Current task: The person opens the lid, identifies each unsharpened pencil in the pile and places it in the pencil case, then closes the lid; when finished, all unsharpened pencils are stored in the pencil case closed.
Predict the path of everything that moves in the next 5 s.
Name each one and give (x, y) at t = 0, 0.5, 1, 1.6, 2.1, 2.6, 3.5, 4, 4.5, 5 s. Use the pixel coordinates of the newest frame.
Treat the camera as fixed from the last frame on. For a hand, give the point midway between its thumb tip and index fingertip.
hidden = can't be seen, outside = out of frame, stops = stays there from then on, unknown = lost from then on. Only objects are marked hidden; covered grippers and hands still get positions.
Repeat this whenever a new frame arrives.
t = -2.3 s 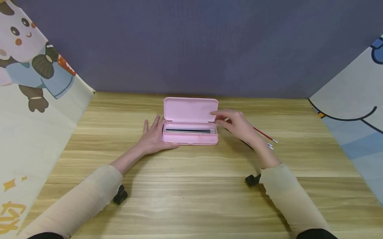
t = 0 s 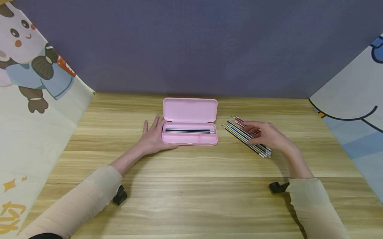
dark blue unsharpened pencil: (249, 136) (249, 136) (250, 136) (251, 135) (251, 135) (250, 132) (242, 114) (219, 103) (200, 106) (193, 117)
right hand: (247, 133) (246, 134) (247, 134) (248, 133) (249, 132) (251, 128) (243, 111) (220, 101) (201, 105) (192, 115)

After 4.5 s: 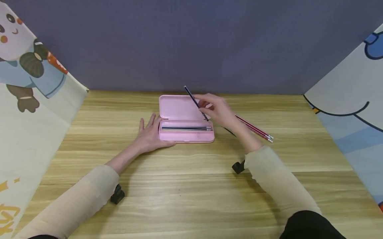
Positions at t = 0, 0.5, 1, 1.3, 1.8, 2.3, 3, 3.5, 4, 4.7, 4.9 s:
dark blue unsharpened pencil: (196, 104) (190, 114) (186, 120) (186, 122) (186, 125) stops
right hand: (197, 103) (189, 113) (185, 120) (185, 121) (186, 121) (198, 117) (233, 115) (241, 125) (241, 131) (242, 134) (242, 134)

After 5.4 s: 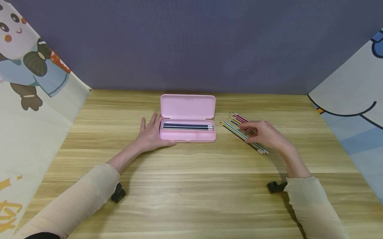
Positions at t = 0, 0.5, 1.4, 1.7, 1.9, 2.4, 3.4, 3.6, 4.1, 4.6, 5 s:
teal unsharpened pencil: (246, 137) (247, 137) (249, 136) (248, 132) (249, 127) (233, 109) (196, 104) (193, 111) (187, 121) stops
right hand: (244, 134) (244, 135) (246, 132) (247, 129) (248, 124) (234, 108) (197, 105) (192, 111) (187, 120) (189, 120) (193, 118)

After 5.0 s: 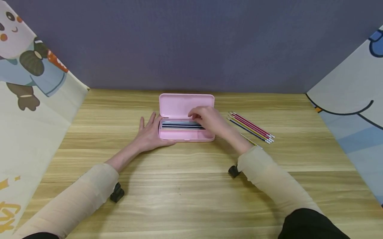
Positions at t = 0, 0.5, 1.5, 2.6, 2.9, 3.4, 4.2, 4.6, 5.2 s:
yellow unsharpened pencil: (247, 138) (247, 138) (247, 138) (247, 138) (247, 138) (240, 133) (239, 123) (232, 112) (208, 96)
right hand: (192, 118) (212, 116) (236, 129) (237, 133) (237, 133) (237, 132) (237, 120) (232, 109) (209, 100)

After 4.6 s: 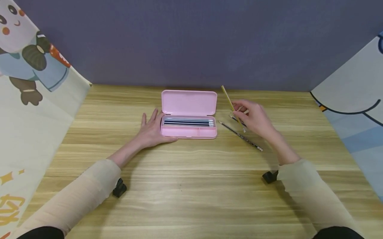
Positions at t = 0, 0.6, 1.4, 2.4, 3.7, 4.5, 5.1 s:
yellow unsharpened pencil: (234, 110) (210, 93) (190, 112) (188, 123) stops
right hand: (234, 107) (211, 97) (189, 112) (191, 120) (220, 86) (211, 97) (211, 101)

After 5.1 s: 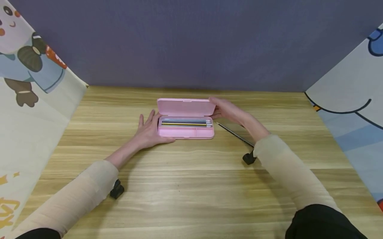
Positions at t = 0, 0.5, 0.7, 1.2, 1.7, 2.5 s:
pink pencil case: (186, 119) (186, 124) (186, 125) stops
right hand: (208, 101) (209, 112) (209, 117) (208, 127) (206, 130) (202, 128)

